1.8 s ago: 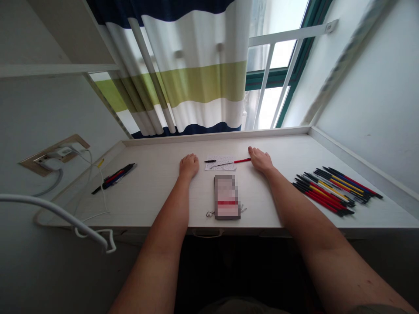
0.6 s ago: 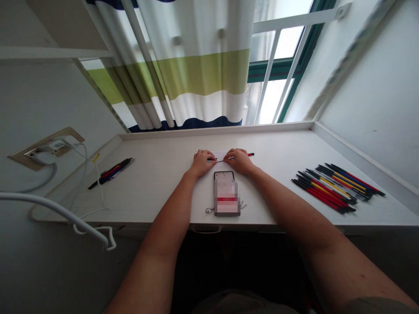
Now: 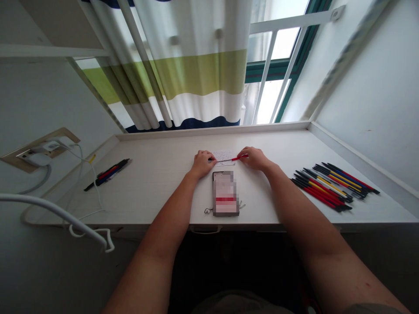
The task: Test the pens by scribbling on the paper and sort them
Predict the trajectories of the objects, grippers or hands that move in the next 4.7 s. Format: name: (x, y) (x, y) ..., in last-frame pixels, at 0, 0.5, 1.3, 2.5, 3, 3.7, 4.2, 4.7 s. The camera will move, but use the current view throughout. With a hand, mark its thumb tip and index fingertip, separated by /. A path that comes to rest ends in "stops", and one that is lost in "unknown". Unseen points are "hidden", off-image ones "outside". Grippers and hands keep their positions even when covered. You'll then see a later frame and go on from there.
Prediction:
red pen barrel: (240, 157) (230, 159) (234, 154) (233, 155) (232, 155) (232, 154) (233, 154) (229, 155)
left hand: (216, 161)/(216, 162) (213, 156)/(215, 156) (205, 156)/(207, 157) (206, 156)/(208, 156) (207, 157)/(209, 157) (207, 156)/(208, 155) (208, 156)/(209, 155) (211, 157)/(214, 157)
right hand: (240, 158)/(237, 158) (229, 158)/(226, 160) (234, 154)/(230, 155) (233, 155)/(230, 156) (232, 156)/(229, 156) (233, 155)/(229, 155) (233, 155)/(230, 156) (230, 155)/(227, 157)

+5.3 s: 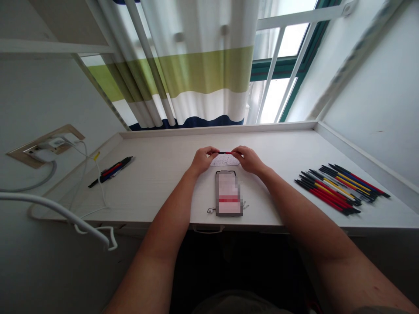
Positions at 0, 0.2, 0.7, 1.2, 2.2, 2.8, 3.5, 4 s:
red pen barrel: (232, 153) (231, 154) (234, 154) (232, 154) (237, 144) (269, 139) (260, 145) (246, 149)
black pen grip tip: (220, 153) (219, 153) (221, 153) (221, 153) (223, 149) (248, 156) (242, 151) (233, 155)
right hand: (232, 154)/(230, 157) (230, 155)/(231, 156) (230, 153)/(231, 157) (229, 155)/(231, 157) (239, 140)/(238, 145) (268, 126)/(250, 135) (264, 126)/(246, 142) (231, 147)/(234, 155)

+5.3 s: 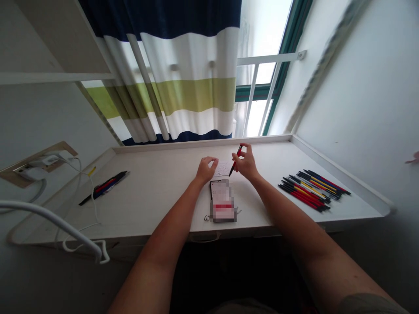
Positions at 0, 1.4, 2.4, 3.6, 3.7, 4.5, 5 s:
translucent white pen barrel: hidden hidden (115, 189) (217, 154) (215, 154) (205, 153) (200, 163)
thin dark ink refill: hidden hidden hidden hidden hidden (221, 161) (217, 168)
left hand: (218, 161)/(220, 161) (240, 172)/(242, 172) (113, 193)/(120, 191) (216, 150)/(216, 152) (216, 150)/(216, 152) (204, 149)/(204, 152) (200, 166)/(202, 163)
right hand: (232, 153)/(238, 146) (270, 187)/(271, 191) (116, 190)/(124, 185) (218, 161)/(220, 167) (219, 159)/(220, 167) (222, 163)/(224, 167) (222, 170)/(220, 171)

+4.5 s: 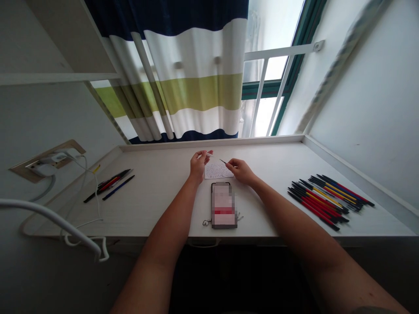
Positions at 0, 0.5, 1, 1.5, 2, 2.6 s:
translucent white pen barrel: (208, 154) (203, 164) (202, 166) (202, 166) (202, 166) hidden
thin dark ink refill: (225, 162) (220, 170) stops
left hand: (206, 150)/(206, 153) (203, 167)/(205, 164) (213, 172)/(213, 172) (194, 159)/(197, 161) (201, 163)/(203, 165) (209, 171)/(209, 172)
right hand: (225, 164)/(227, 168) (226, 172)/(223, 173) (228, 170)/(226, 172) (248, 155)/(245, 162) (240, 161)/(239, 163) (230, 169)/(229, 171)

